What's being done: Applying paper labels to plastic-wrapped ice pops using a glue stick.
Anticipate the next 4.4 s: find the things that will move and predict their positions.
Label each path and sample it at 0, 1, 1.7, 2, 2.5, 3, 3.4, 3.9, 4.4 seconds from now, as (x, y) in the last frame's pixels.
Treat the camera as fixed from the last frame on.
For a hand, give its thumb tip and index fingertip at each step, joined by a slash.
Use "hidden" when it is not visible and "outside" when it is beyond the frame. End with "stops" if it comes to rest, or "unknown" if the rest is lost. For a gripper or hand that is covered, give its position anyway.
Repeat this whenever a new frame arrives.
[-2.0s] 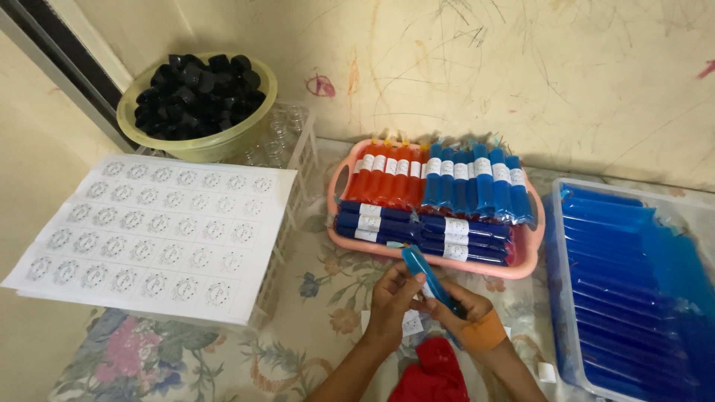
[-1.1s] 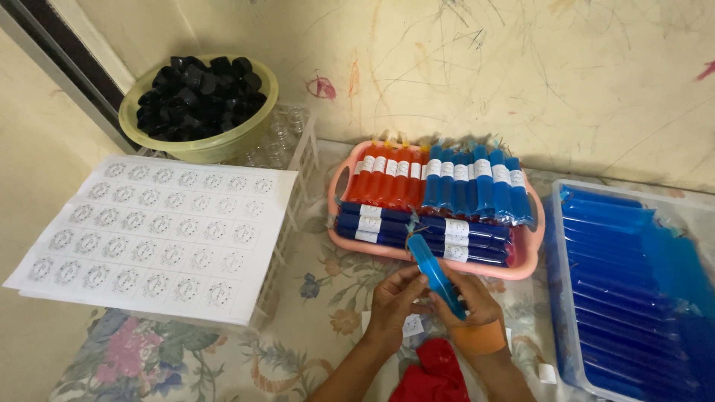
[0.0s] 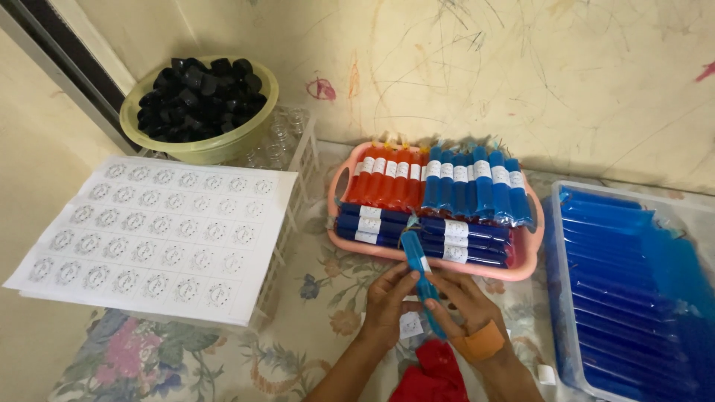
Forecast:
light blue ice pop: (423, 281) (437, 293) (437, 296) (423, 281) (426, 283) stops
left hand: (417, 272)/(421, 261) (430, 282)/(436, 274) (429, 280)/(435, 273) (414, 269)/(421, 262) (418, 272)/(427, 263) (419, 271)/(427, 266) (426, 275)/(431, 263) (424, 275)/(430, 264) (416, 274)/(429, 265)
right hand: (430, 304)/(429, 276) (440, 296)/(440, 268) (440, 297)/(438, 270) (436, 302)/(429, 280) (438, 300)/(430, 279) (437, 292)/(437, 272) (433, 294)/(433, 276) (430, 299)/(429, 280) (459, 282)/(452, 273)

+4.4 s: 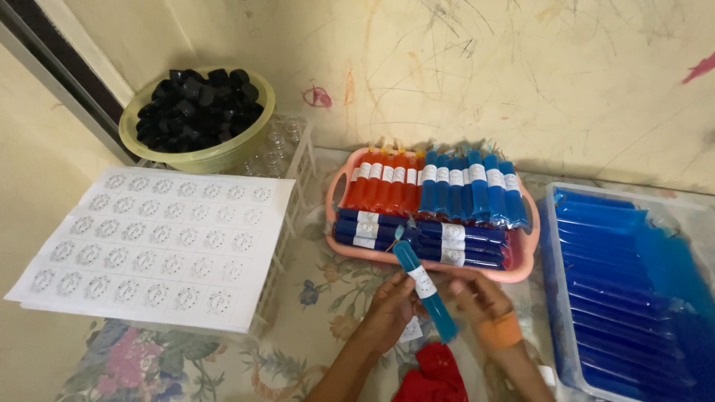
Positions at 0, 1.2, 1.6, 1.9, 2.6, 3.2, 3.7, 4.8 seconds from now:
light blue ice pop: (425, 289) (423, 294) (420, 291) (419, 282) (470, 255) (508, 188) (509, 188) (517, 192)
left hand: (412, 278)/(425, 269) (410, 279)/(425, 273) (408, 276)/(422, 268) (409, 278)/(424, 268) (411, 282)/(421, 271) (403, 276)/(420, 268) (402, 274)/(419, 267) (386, 270)/(395, 268)
right hand: (455, 285)/(448, 276) (511, 199)/(513, 192) (477, 236)/(473, 227) (416, 300)/(424, 274) (476, 261)/(476, 252) (504, 182)/(514, 184) (523, 188)/(517, 185) (501, 286)/(495, 261)

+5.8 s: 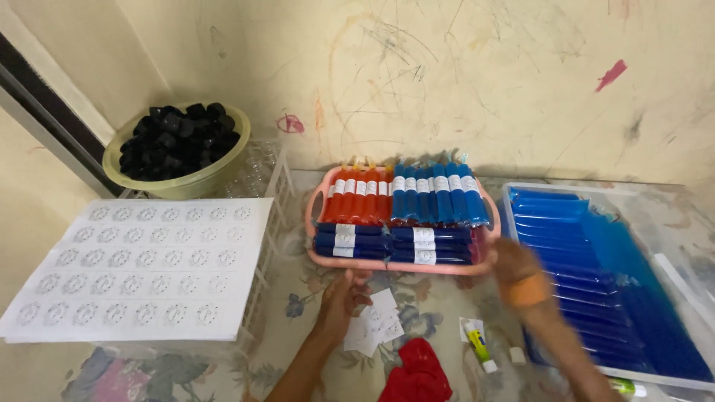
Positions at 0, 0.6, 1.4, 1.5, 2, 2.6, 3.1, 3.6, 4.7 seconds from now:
dark blue ice pop: hidden hidden (521, 271) (461, 295) (375, 308) (391, 333) (392, 330) (376, 311) (374, 311)
red cloth: (417, 374) (417, 374) (417, 374) (417, 374) (417, 377) (398, 296) (392, 291) (375, 321) (373, 323)
left hand: (351, 272)/(362, 281) (345, 280)/(361, 291) (406, 302)/(418, 290) (410, 300)/(425, 282) (367, 291)/(379, 284) (380, 299)/(399, 298) (379, 297)/(396, 300) (366, 296)/(388, 294) (365, 295)/(380, 291)
right hand: (491, 269)/(482, 248) (567, 277)/(563, 258) (527, 256)/(523, 255) (464, 281)/(456, 269) (419, 375)/(410, 343) (409, 292)/(400, 273) (398, 299)/(388, 279) (385, 329)/(377, 304) (382, 333)/(375, 305)

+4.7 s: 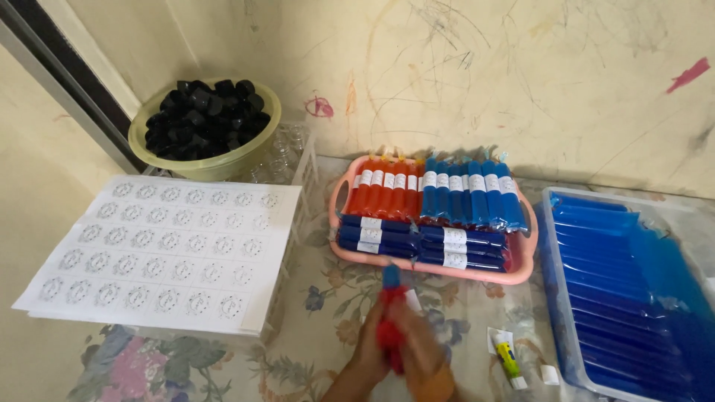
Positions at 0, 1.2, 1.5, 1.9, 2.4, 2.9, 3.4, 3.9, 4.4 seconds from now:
dark blue ice pop: (392, 313) (376, 304) (378, 302) (395, 308) (439, 323) (458, 333) (459, 328) (461, 321) (461, 321)
red cloth: (391, 326) (407, 386) stops
small white paper label: hidden (403, 303) (408, 306) (441, 296) (476, 309) (477, 321) (480, 285) (461, 289) (448, 271)
left hand: (384, 296)/(400, 292) (368, 287)/(377, 275) (374, 287)/(377, 272) (395, 296)/(395, 278) (444, 330)/(437, 297) (465, 318)/(469, 315) (463, 303)/(459, 284) (450, 294)/(458, 280) (436, 274)/(443, 259)
right hand: (401, 338)/(395, 308) (410, 320)/(399, 304) (420, 309)/(412, 292) (452, 304)/(451, 285) (487, 304)/(478, 286) (483, 310)/(480, 278) (486, 301)/(491, 291) (505, 319)/(503, 296) (502, 367)/(509, 344)

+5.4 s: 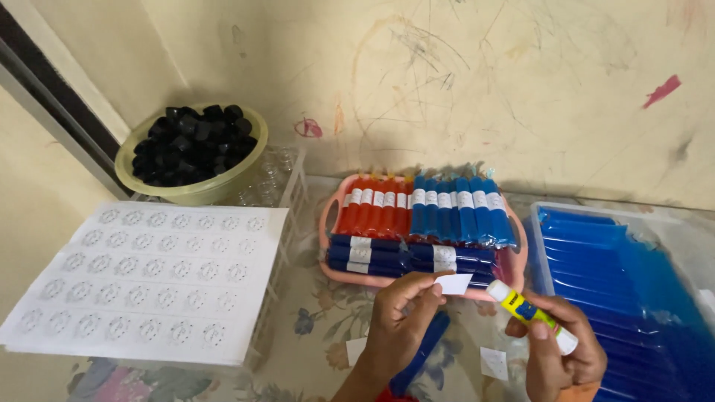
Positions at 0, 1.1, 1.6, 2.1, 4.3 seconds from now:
small white paper label: (452, 284) (467, 296) (469, 296) (465, 298) (474, 287)
yellow glue stick: (531, 316) (507, 322) (508, 324) (519, 318) (496, 310)
left hand: (439, 286)/(452, 272) (462, 305)/(473, 287) (461, 306)/(468, 305) (455, 302)/(468, 286) (437, 288)/(469, 283)
right hand: (534, 316)/(532, 298) (504, 326)/(514, 300) (502, 320)/(502, 300) (511, 320)/(504, 295) (491, 311)/(498, 294)

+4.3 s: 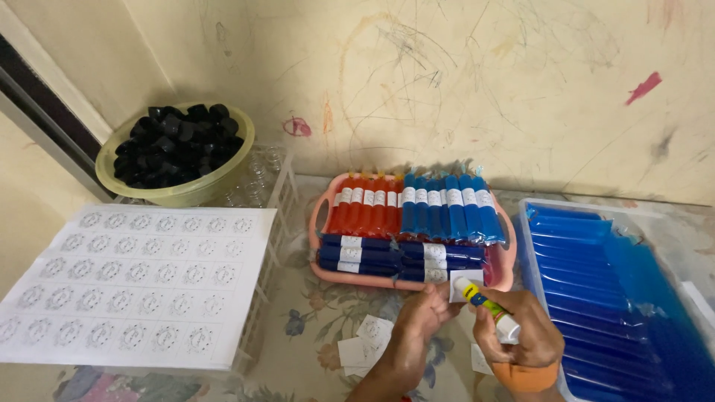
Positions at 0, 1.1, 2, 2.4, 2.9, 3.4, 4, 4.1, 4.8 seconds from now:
yellow glue stick: (487, 307) (497, 308) (501, 306) (497, 310) (503, 305) (494, 308) stops
left hand: (429, 287)/(461, 281) (455, 300)/(474, 288) (454, 304)/(469, 291) (444, 296)/(451, 279) (438, 292)/(466, 282) (437, 293)/(467, 281) (463, 308)/(464, 282) (463, 307)/(463, 282) (455, 300)/(460, 287)
right hand: (483, 308)/(489, 291) (489, 309)/(491, 289) (498, 304)/(505, 284) (492, 309)/(490, 291) (494, 312)/(490, 300) (488, 310)/(484, 294) (495, 308)/(499, 290) (498, 312)/(498, 291) (494, 307)/(496, 289)

